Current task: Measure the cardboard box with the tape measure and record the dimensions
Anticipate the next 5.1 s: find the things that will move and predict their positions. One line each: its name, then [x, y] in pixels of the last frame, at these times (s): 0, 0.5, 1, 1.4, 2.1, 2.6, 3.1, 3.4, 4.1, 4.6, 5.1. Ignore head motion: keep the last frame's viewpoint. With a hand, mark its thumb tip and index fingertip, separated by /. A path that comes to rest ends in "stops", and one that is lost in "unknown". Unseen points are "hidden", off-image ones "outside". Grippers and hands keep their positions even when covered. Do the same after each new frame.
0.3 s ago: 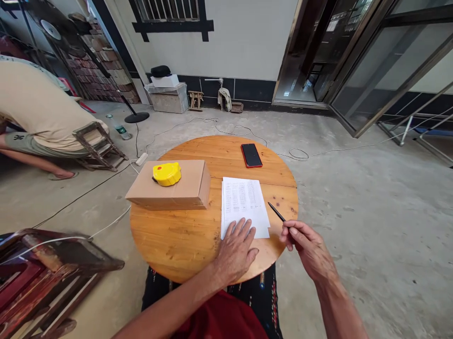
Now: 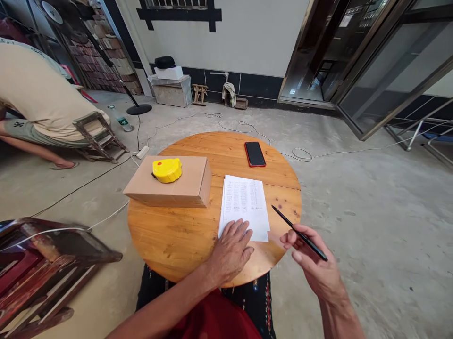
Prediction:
black pen: [299, 233] [295, 218] [278, 213] [274, 213] stops
left hand: [252, 248]/[254, 233] [252, 238]/[256, 229] [254, 239]/[257, 229] [254, 237]/[257, 224] stops
right hand: [297, 249]/[297, 228] [283, 212]/[285, 216] [264, 207]/[262, 210] [261, 208]/[259, 213] stops

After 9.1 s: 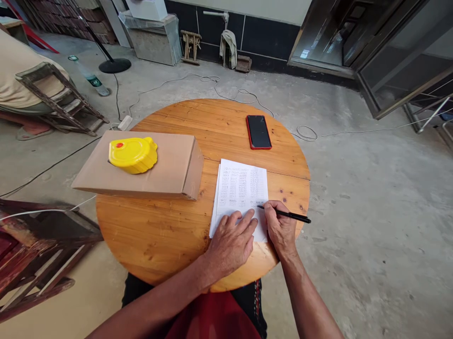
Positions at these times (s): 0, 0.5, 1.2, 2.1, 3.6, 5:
brown cardboard box: [139, 166] [139, 166] [139, 166] [139, 166] [139, 166] [139, 208]
yellow tape measure: [134, 154] [134, 154] [134, 154] [134, 154] [134, 154] [228, 214]
black pen: [285, 214] [283, 214] [287, 213] [289, 214] [240, 213] [240, 213]
left hand: [251, 236]/[257, 221] [250, 236]/[257, 221] [250, 236]/[257, 221] [248, 238]/[254, 231] [124, 233]/[121, 216] [98, 242]/[91, 221]
right hand: [268, 204]/[264, 209] [267, 204]/[263, 209] [269, 204]/[266, 212] [279, 202]/[277, 195] [210, 195]/[205, 180] [234, 219]/[227, 202]

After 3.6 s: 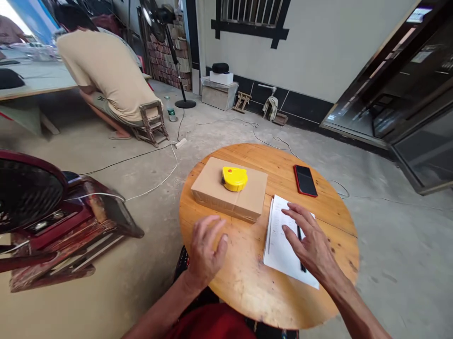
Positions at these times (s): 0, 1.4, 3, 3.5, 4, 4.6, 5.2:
brown cardboard box: [230, 190] [236, 219] [236, 219] [236, 219] [239, 224] [237, 219] [237, 219]
yellow tape measure: [234, 178] [307, 246] hidden hidden hidden [345, 233] [342, 233]
left hand: [223, 235]/[227, 222] [196, 236]/[190, 218] [189, 260]/[185, 272] [174, 234]/[175, 250] [197, 217]/[190, 200] [198, 214]/[195, 200] [201, 213]/[198, 201]
right hand: [287, 225]/[282, 212] [324, 250]/[310, 235] unknown

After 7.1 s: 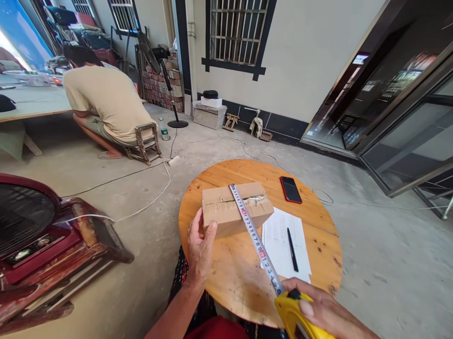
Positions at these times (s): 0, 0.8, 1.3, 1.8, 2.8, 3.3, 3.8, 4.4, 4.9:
yellow tape measure: [301, 318] [283, 212] [283, 216] [283, 262] [247, 311] [244, 315] [242, 317] [252, 319] outside
left hand: [213, 221]/[201, 209] [208, 225]/[204, 214] [203, 224]/[198, 214] [203, 224]/[200, 211] unknown
right hand: [298, 301]/[274, 299] [289, 204]/[281, 197] [293, 207]/[284, 202] [283, 237]/[269, 236] [257, 287]/[235, 292] [255, 293]/[234, 296] [251, 293]/[233, 297] [255, 329]/[236, 296] outside/[257, 307]

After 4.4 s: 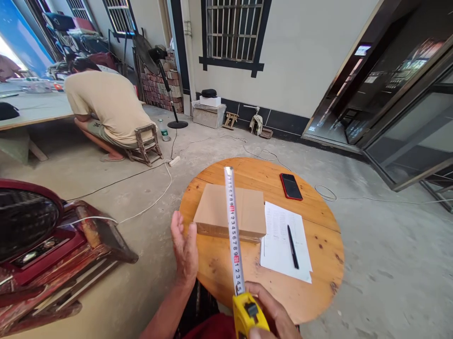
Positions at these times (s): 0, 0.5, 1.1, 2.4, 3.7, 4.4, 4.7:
yellow tape measure: [249, 317] outside [244, 232] [220, 190] stops
black pen: [292, 247] [292, 247] [292, 247] [292, 247] [356, 281] [295, 248] [291, 250]
left hand: [191, 222]/[179, 210] [190, 220]/[192, 213] [199, 258]/[203, 245] [221, 250]/[216, 236] [266, 266]/[272, 259] [266, 266]/[274, 256] [267, 264]/[273, 254]
right hand: [250, 327]/[234, 295] outside/[256, 305] [243, 249]/[235, 221] [303, 245]/[292, 237] [343, 264]/[334, 262] [283, 238]/[278, 242] [278, 241]/[274, 245]

